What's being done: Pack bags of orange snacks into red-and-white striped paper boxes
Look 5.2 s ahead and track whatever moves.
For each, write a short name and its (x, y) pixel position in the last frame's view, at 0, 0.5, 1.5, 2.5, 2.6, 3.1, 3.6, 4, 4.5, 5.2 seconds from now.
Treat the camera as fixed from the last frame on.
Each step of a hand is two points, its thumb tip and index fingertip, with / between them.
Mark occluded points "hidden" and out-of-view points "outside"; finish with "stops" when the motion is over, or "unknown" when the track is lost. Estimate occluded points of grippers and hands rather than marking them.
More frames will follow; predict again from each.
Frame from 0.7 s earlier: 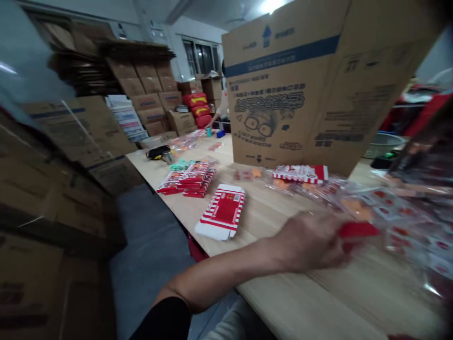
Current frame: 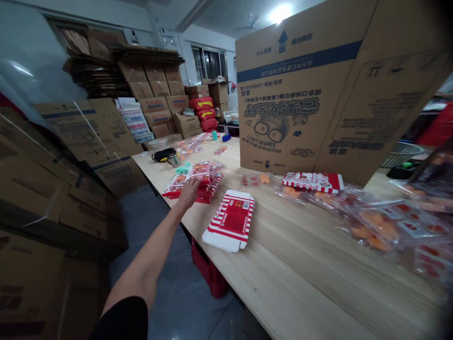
red-and-white striped paper box: (231, 219) (234, 216) (369, 279) (377, 285) (394, 300) (395, 287) (391, 319) outside outside outside
left hand: (195, 189)/(202, 182) (228, 214)/(218, 209) (349, 265)/(344, 240) (364, 267)/(362, 272) (386, 286)/(383, 293) (352, 284)/(348, 289) (359, 297)/(359, 308) (350, 271)/(342, 262) (360, 285)/(362, 281) (385, 302)/(381, 299)

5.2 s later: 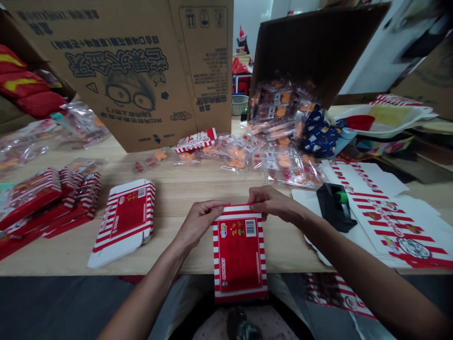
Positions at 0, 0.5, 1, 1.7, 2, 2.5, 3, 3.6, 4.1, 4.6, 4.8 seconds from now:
red-and-white striped paper box: (239, 253) (239, 261) (251, 197) (253, 193) (250, 195) (245, 196) (249, 191) (224, 201) (220, 209) (207, 222) (205, 233)
clear bag of orange snacks: hidden hidden hidden hidden hidden hidden hidden hidden (297, 161) (289, 160) (269, 161)
left hand: (228, 208)/(231, 205) (228, 233)/(232, 226) (239, 192)/(248, 184) (244, 196)/(249, 192) (239, 200)/(249, 195) (238, 204)/(243, 195) (250, 192)/(245, 194) (218, 183)/(216, 184) (227, 182)/(225, 189) (203, 198)/(204, 200) (207, 197)/(210, 203)
right hand: (250, 210)/(252, 208) (255, 230)/(252, 233) (356, 211)/(355, 212) (341, 224)/(350, 233) (297, 213)/(291, 212) (243, 193)/(247, 176) (245, 198)/(257, 172) (249, 212)/(247, 197) (263, 188)/(259, 171) (296, 157)/(297, 152) (282, 167)/(269, 158)

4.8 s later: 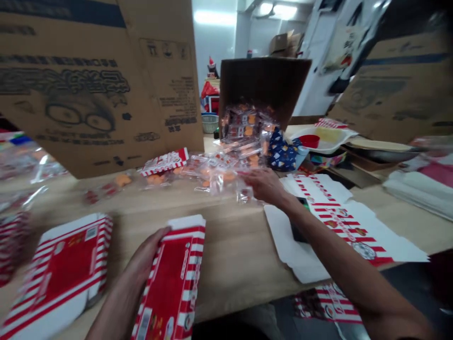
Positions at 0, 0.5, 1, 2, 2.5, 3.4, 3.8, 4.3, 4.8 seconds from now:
red-and-white striped paper box: (172, 280) (198, 285) (198, 317) (197, 317) (197, 317) (201, 336) (198, 330) (197, 338) (196, 337)
clear bag of orange snacks: (239, 184) (227, 252) (207, 188) (198, 211) (195, 211) (198, 230) (191, 253) (190, 275) hidden
left hand: (175, 233)/(179, 239) (187, 234)/(192, 237) (183, 248)/(187, 252) unknown
right hand: (252, 188)/(239, 180) (214, 224)/(217, 226) (224, 189)/(227, 177) (217, 221)/(215, 220) (215, 222)/(213, 226) (214, 207)/(208, 198) (204, 244)/(193, 237) (207, 273)/(202, 277) (218, 276)/(216, 275)

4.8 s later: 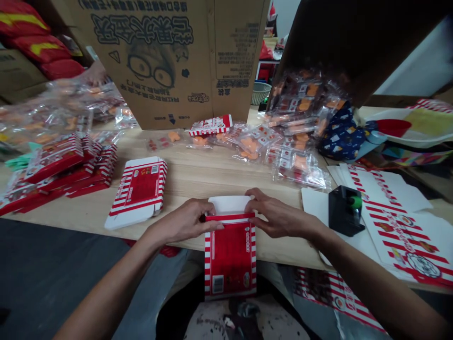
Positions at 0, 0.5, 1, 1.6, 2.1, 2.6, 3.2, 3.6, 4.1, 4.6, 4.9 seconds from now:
red-and-white striped paper box: (231, 251) (231, 184) (229, 186) (225, 185) (224, 193) (227, 194) (226, 197) (226, 198) (229, 197) (233, 196) (239, 199)
left hand: (224, 228)/(214, 227) (216, 191)/(220, 181) (208, 187)/(208, 174) (210, 179)/(209, 163) (209, 185)/(217, 184) (221, 185)/(211, 171) (224, 192)/(217, 176) (217, 182)/(215, 179) (218, 191)/(222, 188) (214, 191)/(223, 188) (230, 197)/(237, 189)
right hand: (252, 221)/(249, 221) (257, 187)/(257, 189) (255, 188)/(254, 170) (251, 174)/(247, 156) (254, 192)/(236, 180) (249, 188)/(235, 173) (243, 194)/(230, 178) (241, 184)/(228, 178) (252, 196)/(235, 181) (258, 195)/(242, 187) (257, 193)/(245, 191)

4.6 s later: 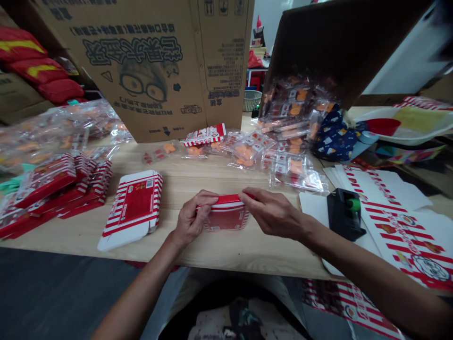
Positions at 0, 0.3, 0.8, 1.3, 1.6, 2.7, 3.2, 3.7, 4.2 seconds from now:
red-and-white striped paper box: (226, 212) (232, 214) (261, 199) (265, 200) (261, 199) (264, 185) (31, 153) (57, 168) (57, 168)
red-and-white striped paper box: (133, 207) (133, 207) (133, 207) (133, 207) (133, 207) (133, 207) (133, 207) (128, 209) (149, 196)
left hand: (207, 207)/(217, 202) (224, 211)/(231, 202) (264, 194)/(261, 190) (263, 194)/(265, 193) (252, 196)/(260, 195) (255, 200)/(254, 195) (39, 157)/(48, 143) (128, 206)/(109, 208) (140, 204)/(136, 199)
right hand: (254, 207)/(236, 200) (251, 206)/(239, 205) (353, 217)/(355, 220) (354, 223)/(361, 237) (340, 231)/(340, 235) unknown

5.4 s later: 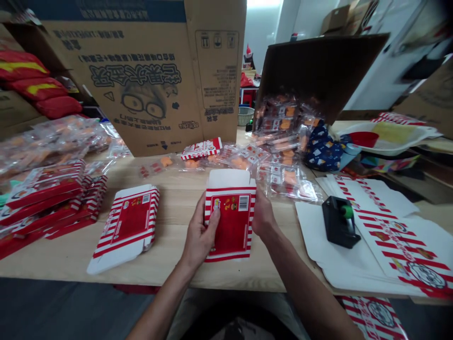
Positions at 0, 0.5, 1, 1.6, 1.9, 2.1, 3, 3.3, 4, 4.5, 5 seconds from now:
red-and-white striped paper box: (230, 217) (245, 203) (237, 226) (241, 256) (241, 262) (242, 266) (241, 274) (242, 265) (269, 213) (273, 215) (266, 213)
left hand: (220, 209)/(218, 195) (238, 231)/(239, 207) (221, 217)/(225, 217) (227, 209)/(226, 209) (229, 217)/(232, 215) (233, 223)/(232, 216) (227, 239)/(235, 233) (242, 237)/(247, 231) (253, 211)/(263, 205) (260, 217)/(270, 212) (257, 218)/(264, 216)

